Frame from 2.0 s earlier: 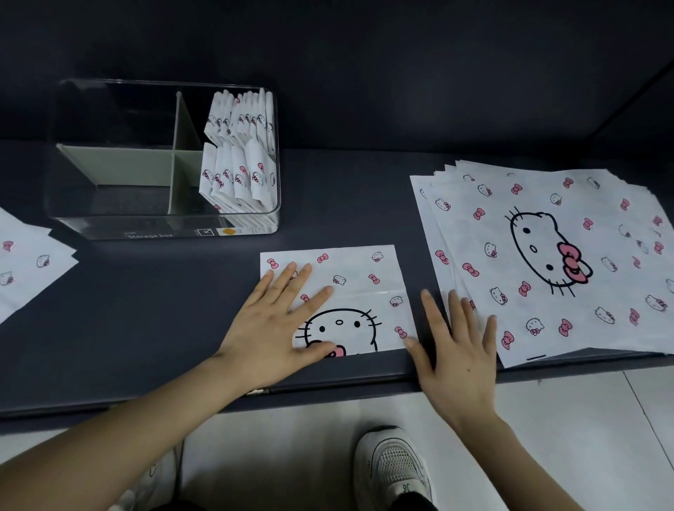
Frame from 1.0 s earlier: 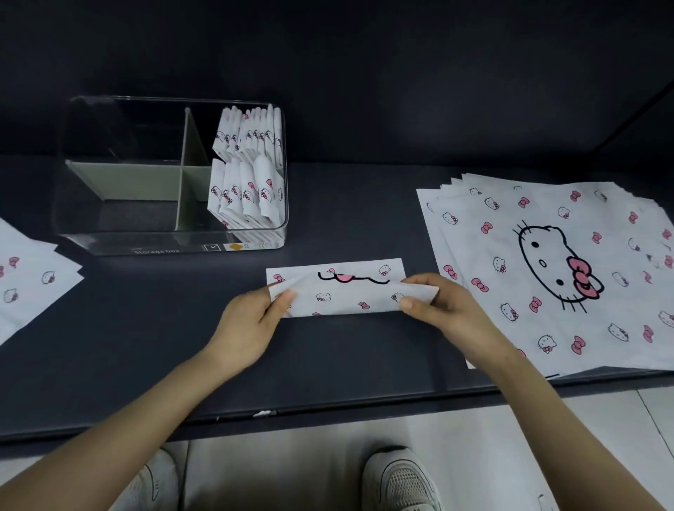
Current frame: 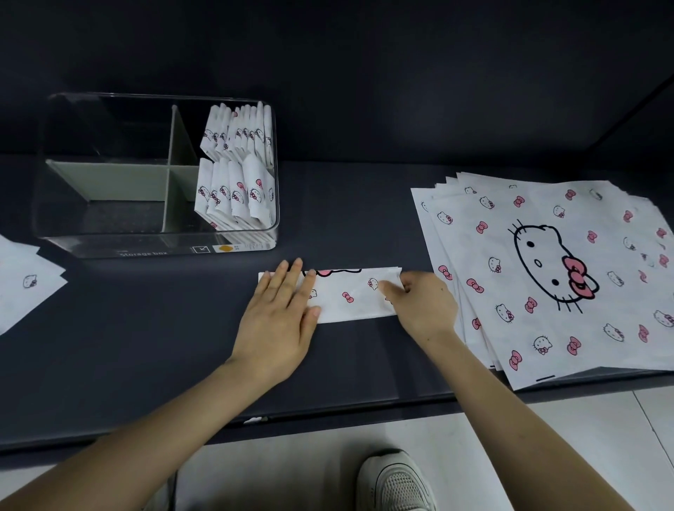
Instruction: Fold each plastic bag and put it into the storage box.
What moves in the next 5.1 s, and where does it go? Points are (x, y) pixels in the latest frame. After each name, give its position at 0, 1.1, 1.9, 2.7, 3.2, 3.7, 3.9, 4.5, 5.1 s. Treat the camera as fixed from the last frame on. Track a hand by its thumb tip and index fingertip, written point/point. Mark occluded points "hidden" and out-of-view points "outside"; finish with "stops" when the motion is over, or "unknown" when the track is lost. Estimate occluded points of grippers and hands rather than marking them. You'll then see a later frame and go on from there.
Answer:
white Hello Kitty plastic bag: (332, 295) (338, 301) (347, 323) (338, 295) (334, 294) (331, 300) (330, 302) (343, 298) (346, 294)
left hand: (314, 303)/(304, 277) (320, 308)/(314, 272) (321, 322)/(325, 298) (326, 304)/(319, 323) (319, 305)/(321, 296) (317, 309)/(303, 282) (313, 321)/(308, 290) (335, 316)/(327, 289) (340, 316)/(329, 287)
right hand: (386, 280)/(408, 299) (383, 294)/(390, 272) (380, 352)/(374, 330) (359, 299)/(354, 303) (361, 289)/(357, 294) (353, 289)/(353, 301) (353, 288)/(355, 303) (361, 307)/(381, 296) (365, 307)/(380, 308)

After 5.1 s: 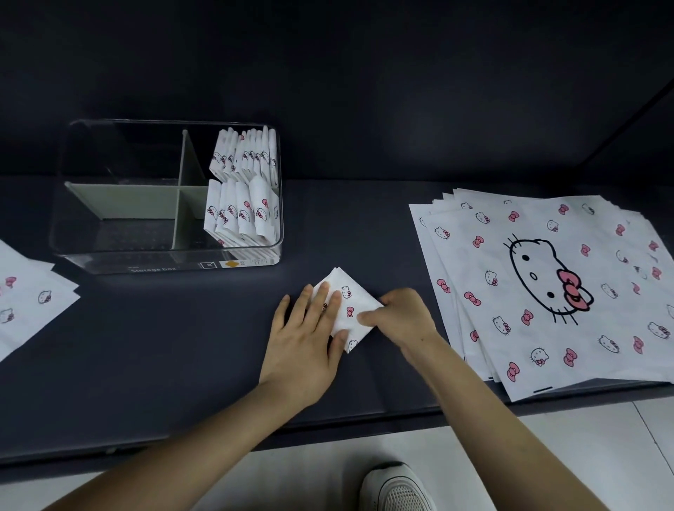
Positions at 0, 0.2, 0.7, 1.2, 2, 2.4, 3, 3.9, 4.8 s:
white Hello Kitty plastic bag: (347, 308) (346, 298) (335, 280) (296, 207) (250, 206) (267, 208) stops
white Hello Kitty plastic bag: (25, 301) (25, 301) (25, 301) (25, 301) (25, 301) outside (92, 357) (389, 346) (337, 373)
left hand: (341, 329)/(330, 300) (327, 311)/(310, 279) (301, 271)/(302, 282) (239, 233)/(238, 216) (228, 235)/(227, 206) (39, 301)/outside (145, 394)/(192, 371) (376, 331)/(395, 334) (298, 362)/(296, 300)
right hand: (365, 320)/(380, 321) (359, 306)/(370, 307) (342, 273)/(335, 263) (307, 196)/(302, 184) (246, 204)/(261, 211) (303, 285)/(323, 277) (333, 286)/(321, 280) (464, 349)/(453, 342) (374, 324)/(394, 330)

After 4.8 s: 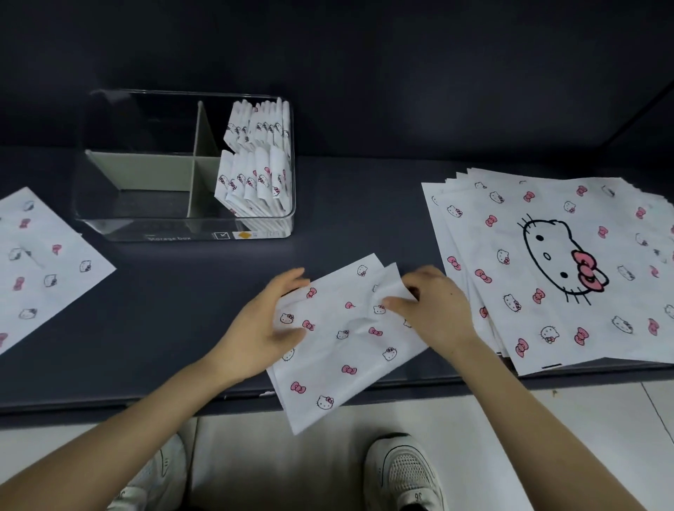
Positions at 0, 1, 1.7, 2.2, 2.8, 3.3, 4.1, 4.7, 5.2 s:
white Hello Kitty plastic bag: (345, 339) (343, 313) (344, 317) (353, 322) (353, 299) (346, 284) (345, 281) (347, 283) (360, 290)
left hand: (308, 331)/(307, 271) (327, 340)/(327, 301) (340, 352)/(325, 301) (325, 362)/(334, 321) (300, 309)/(294, 324) (287, 274)/(276, 280) (318, 280)/(312, 260) (342, 291)/(326, 265) (346, 298)/(349, 256)
right hand: (383, 297)/(403, 303) (389, 288)/(402, 294) (412, 354)/(410, 318) (402, 365)/(400, 369) (401, 319)/(403, 314) (408, 284)/(420, 300) (409, 279)/(417, 297) (368, 290)/(366, 276) (404, 295)/(409, 277)

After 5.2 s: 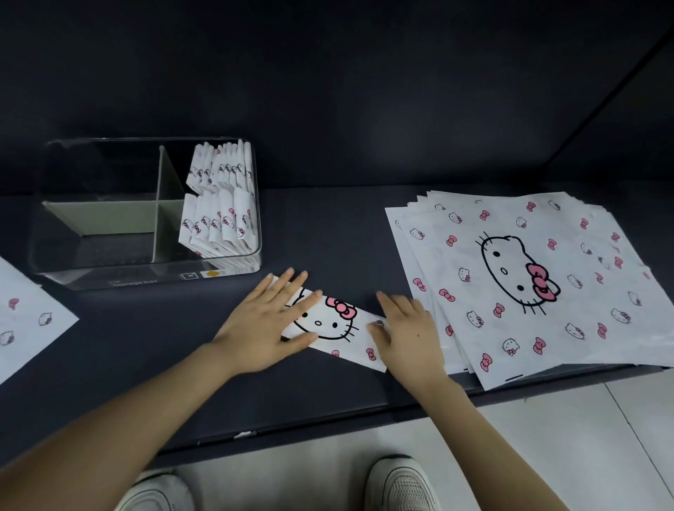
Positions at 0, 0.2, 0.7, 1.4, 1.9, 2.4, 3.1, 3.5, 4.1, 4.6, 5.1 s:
white Hello Kitty plastic bag: (329, 322) (331, 329) (321, 333) (315, 308) (310, 315) (310, 320) (316, 318) (314, 318) (278, 273) (271, 207) (226, 204)
left hand: (317, 329)/(319, 286) (314, 336)/(326, 290) (315, 353)/(327, 334) (299, 318)/(315, 320) (295, 323)/(279, 302) (295, 333)/(297, 304) (307, 344)/(303, 310) (307, 343)/(302, 310) (249, 260)/(253, 255) (216, 234)/(217, 233) (212, 237)/(218, 230)
right hand: (374, 320)/(379, 301) (367, 337)/(371, 327) (364, 359)/(363, 333) (336, 309)/(333, 313) (336, 307)/(334, 317) (336, 306)/(341, 327) (356, 320)/(370, 311) (346, 327)/(345, 327) (294, 265)/(279, 262) (290, 194)/(273, 192) (218, 185)/(228, 155)

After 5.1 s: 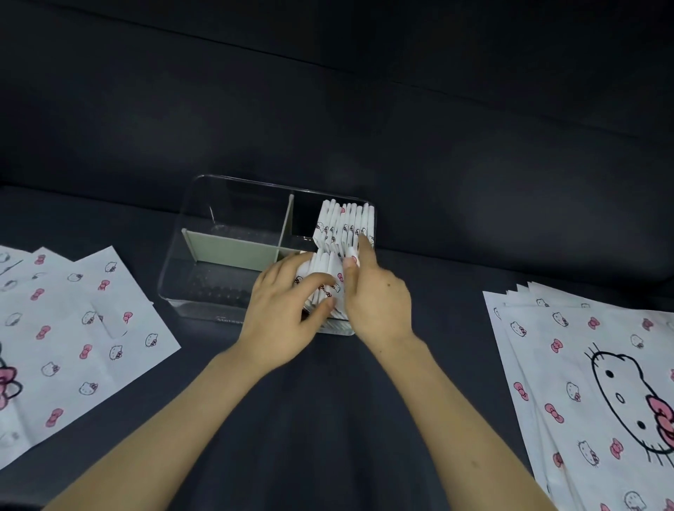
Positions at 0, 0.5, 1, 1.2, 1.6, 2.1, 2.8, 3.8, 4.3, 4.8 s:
white Hello Kitty plastic bag: (351, 269) (355, 269) (352, 275) (354, 270) (352, 276) (361, 283) stops
white Hello Kitty plastic bag: (37, 369) (37, 369) (37, 369) (37, 369) (37, 369) outside (402, 482) (528, 481) (473, 442) (457, 434)
left hand: (330, 299)/(330, 289) (333, 299)/(334, 286) (335, 300)/(335, 286) (334, 300)/(336, 283) (313, 295)/(316, 277) (113, 353)/(101, 331) (414, 447)/(389, 482) (431, 436)/(423, 392) (419, 426)/(407, 398) (416, 437)/(402, 389)
right hand: (351, 250)/(362, 221) (350, 264)/(362, 271) (360, 272)/(366, 300) (348, 270)/(358, 267) (346, 275)/(353, 264) (389, 398)/(400, 381) (491, 400)/(470, 367) (519, 386)/(540, 420) (485, 376)/(489, 393) (479, 368)/(497, 400)

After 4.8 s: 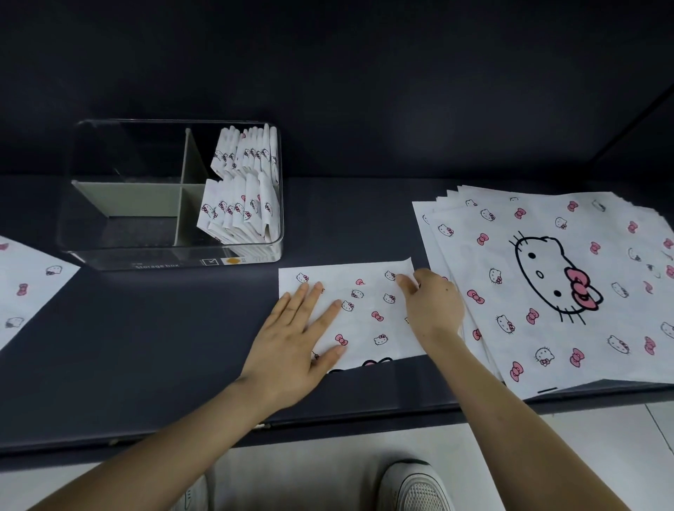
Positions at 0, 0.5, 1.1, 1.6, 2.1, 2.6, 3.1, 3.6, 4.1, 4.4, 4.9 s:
white Hello Kitty plastic bag: (351, 316) (351, 316) (358, 319) (352, 332) (355, 308) (359, 313) (355, 312) (364, 315) (361, 328) (362, 331) (349, 306)
left hand: (341, 338)/(334, 302) (349, 347)/(332, 300) (345, 344)/(334, 294) (307, 341)/(314, 336) (300, 285)/(292, 285) (342, 309)/(333, 289) (347, 325)/(334, 290) (347, 321)/(339, 284) (342, 331)/(355, 289) (346, 332)/(352, 289) (354, 322)/(340, 352)
right hand: (407, 271)/(421, 294) (372, 344)/(397, 307) (403, 344)/(406, 350) (391, 349)/(395, 347) (413, 307)/(439, 327) (413, 306)/(434, 326) (368, 320)/(368, 298) (412, 311)/(418, 294) (383, 335)/(393, 335) (388, 351)/(389, 350) (407, 294)/(384, 314)

